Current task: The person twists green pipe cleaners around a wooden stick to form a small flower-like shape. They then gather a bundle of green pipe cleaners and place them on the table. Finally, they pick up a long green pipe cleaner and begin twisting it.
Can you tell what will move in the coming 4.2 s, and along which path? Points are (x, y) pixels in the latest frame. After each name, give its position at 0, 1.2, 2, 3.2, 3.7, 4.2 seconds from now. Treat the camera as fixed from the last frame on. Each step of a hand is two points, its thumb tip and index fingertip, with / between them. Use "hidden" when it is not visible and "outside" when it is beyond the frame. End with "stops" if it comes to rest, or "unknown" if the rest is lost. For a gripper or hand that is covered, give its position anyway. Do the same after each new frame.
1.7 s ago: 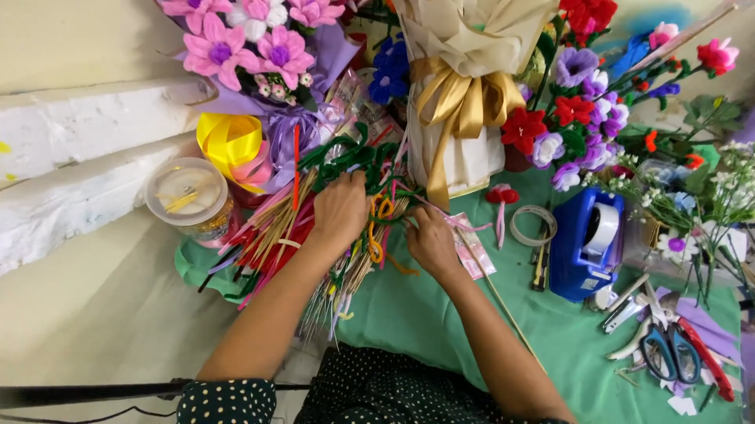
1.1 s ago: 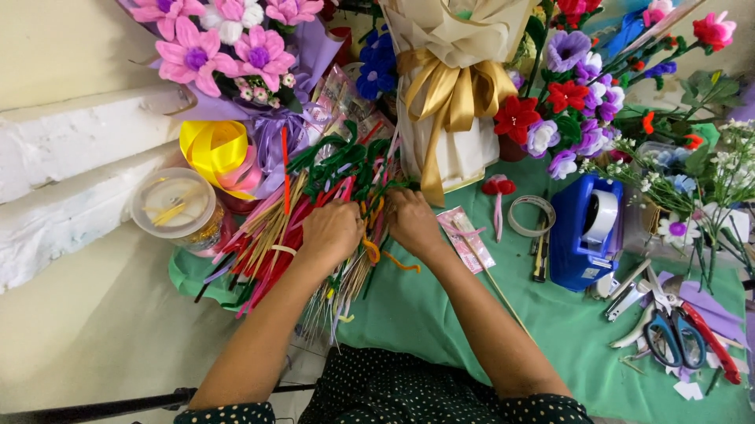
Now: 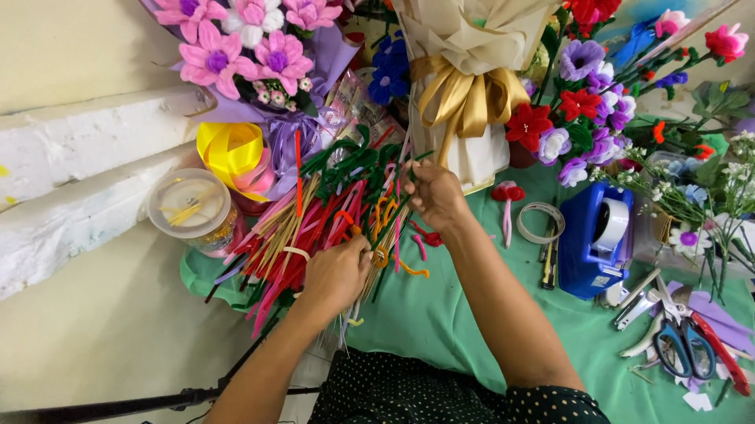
long dark green pipe cleaner: (403, 198) (379, 148) hidden hidden hidden hidden
bundle of multicolored pipe cleaners and sticks: (313, 230) (313, 221) (317, 217) (326, 213) (323, 234) (326, 229)
left hand: (365, 258)/(365, 255) (357, 213)/(353, 214) (359, 216)/(350, 199) (368, 237)/(356, 213) (387, 265)/(388, 253) (398, 268)/(381, 238)
right hand: (414, 165)/(409, 165) (391, 122)/(387, 130) (426, 214)/(427, 212) (391, 244)/(391, 218) (391, 261)/(382, 245) (421, 232)/(417, 218)

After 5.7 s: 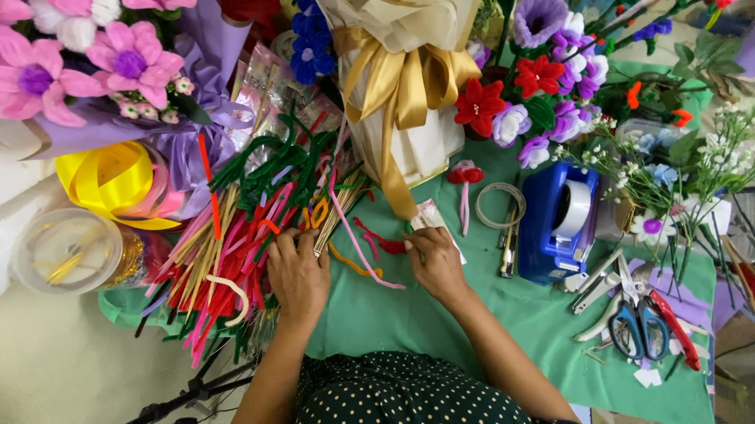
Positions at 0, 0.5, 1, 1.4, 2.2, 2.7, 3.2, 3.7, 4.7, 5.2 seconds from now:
small green pipe-cleaner leaf: hidden (460, 275) (396, 281) (391, 293) (409, 278) (409, 284) (411, 295) (414, 293) (423, 301) (448, 291)
left hand: (322, 252)/(313, 235) (338, 261)/(314, 234) (413, 287)/(413, 270) (408, 292)/(404, 291) (411, 279)/(413, 271) (416, 288)/(418, 275) (415, 289)/(418, 283) (424, 301)/(419, 282) (435, 305)/(441, 302) (458, 301)/(465, 289)
right hand: (406, 242)/(402, 238) (497, 249)/(474, 268) (457, 254)/(442, 279) (418, 291)/(416, 282) (427, 276)/(410, 292) (421, 290)/(414, 299) (428, 283)/(423, 286) (433, 293)/(429, 285) (454, 309)/(453, 314) (516, 337)/(511, 347)

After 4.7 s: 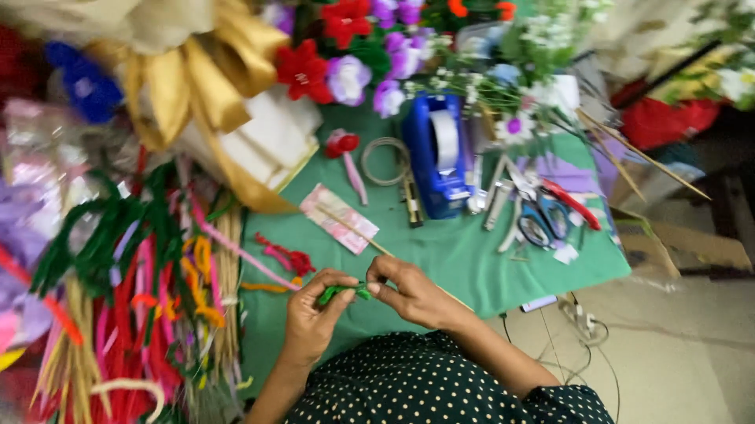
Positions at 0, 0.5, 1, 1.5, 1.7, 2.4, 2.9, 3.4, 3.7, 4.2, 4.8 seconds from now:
small green pipe-cleaner leaf: (337, 292) (362, 268) (366, 254) (361, 268) (364, 264) (349, 254) (343, 256) (334, 247) (342, 255) (343, 270) (329, 262)
left hand: (351, 290)/(356, 283) (375, 273)/(377, 258) (381, 255)/(376, 237) (370, 276)/(365, 261) (371, 273)/(368, 257) (361, 242)/(359, 238) (361, 255)/(360, 245) (348, 242)/(344, 233) (356, 254)/(354, 246) (365, 268)/(361, 258) (341, 257)/(347, 248)
right hand: (368, 286)/(372, 289) (443, 277)/(442, 287) (578, 229)/(585, 231) (399, 268)/(384, 256) (406, 259)/(394, 259) (373, 262)/(373, 279) (369, 249)/(370, 262) (362, 259)/(362, 267) (371, 244)/(351, 254) (365, 257)/(364, 263) (358, 247)/(355, 251)

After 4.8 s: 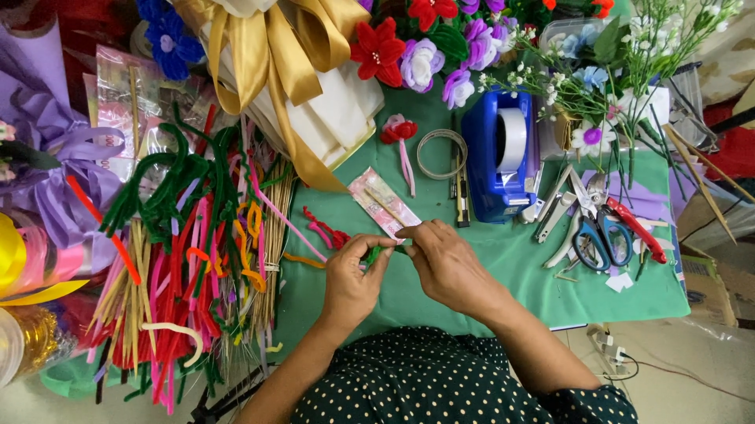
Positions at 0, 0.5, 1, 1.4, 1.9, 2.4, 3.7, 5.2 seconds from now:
small green pipe-cleaner leaf: (375, 253) (377, 259) (372, 247) (375, 260) (368, 256) (365, 259) (363, 264) (356, 258)
left hand: (387, 250)/(395, 242) (397, 260)/(400, 249) (383, 249)/(383, 241) (390, 264)/(394, 253) (389, 257)/(393, 252) (388, 258)/(390, 255) (383, 268)/(384, 261) (378, 248)/(378, 244)
right hand: (407, 243)/(404, 247) (408, 243)/(409, 252) (394, 261)/(400, 267) (405, 238)/(410, 252) (398, 258)/(402, 266) (401, 251)/(403, 264) (390, 272)/(392, 276) (393, 258)/(389, 275)

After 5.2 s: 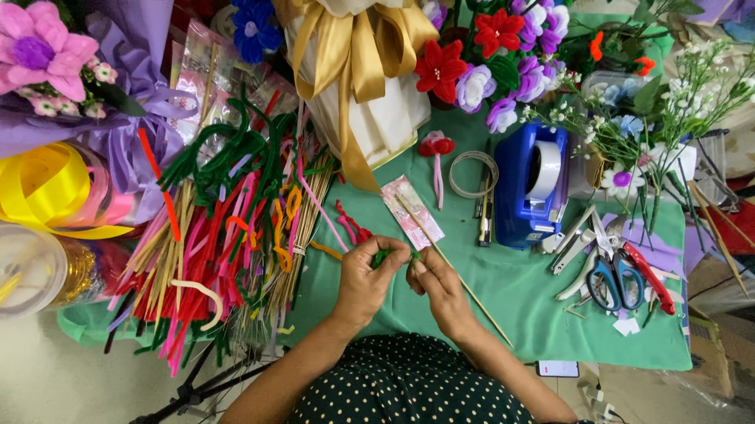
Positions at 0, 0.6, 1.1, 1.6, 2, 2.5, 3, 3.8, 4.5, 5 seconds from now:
small green pipe-cleaner leaf: (382, 257) (390, 259) (378, 250) (393, 257) (403, 250) (389, 242) (396, 245) (396, 233) (407, 239) (410, 247)
left hand: (406, 250)/(406, 247) (419, 263)/(418, 260) (400, 248)/(405, 239) (415, 273)/(417, 235) (416, 262)/(416, 246) (406, 264)/(405, 258) (417, 265)/(414, 262) (410, 250)/(415, 241) (416, 265)/(415, 252) (413, 264)/(409, 245)
right hand: (416, 262)/(410, 279) (421, 255)/(420, 260) (406, 260)/(408, 268) (420, 253)/(417, 265) (417, 254)/(409, 270) (418, 259)/(400, 263) (414, 260)/(408, 265) (424, 248)/(420, 237) (420, 249)/(420, 257) (426, 249)/(420, 257)

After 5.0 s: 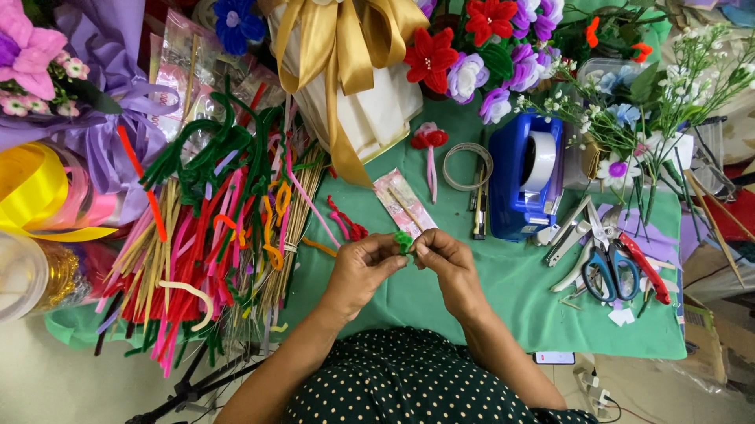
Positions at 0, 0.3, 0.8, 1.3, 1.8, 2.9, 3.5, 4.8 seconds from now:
small green pipe-cleaner leaf: (405, 243) (405, 233) (425, 260) (431, 279) (415, 269) (415, 252) (397, 230) (402, 237)
left hand: (407, 261)/(404, 241) (408, 257)/(408, 237) (403, 267)/(411, 259) (407, 274)/(415, 273) (398, 273)/(402, 266) (394, 252)/(398, 261) (391, 237)/(399, 248) (397, 246)/(396, 242)
right hand: (420, 245)/(415, 253) (419, 244)/(414, 252) (425, 273)/(419, 275) (434, 289)/(428, 290) (414, 262)/(419, 263) (405, 244)/(404, 249) (399, 239)/(394, 245) (397, 249)/(395, 247)

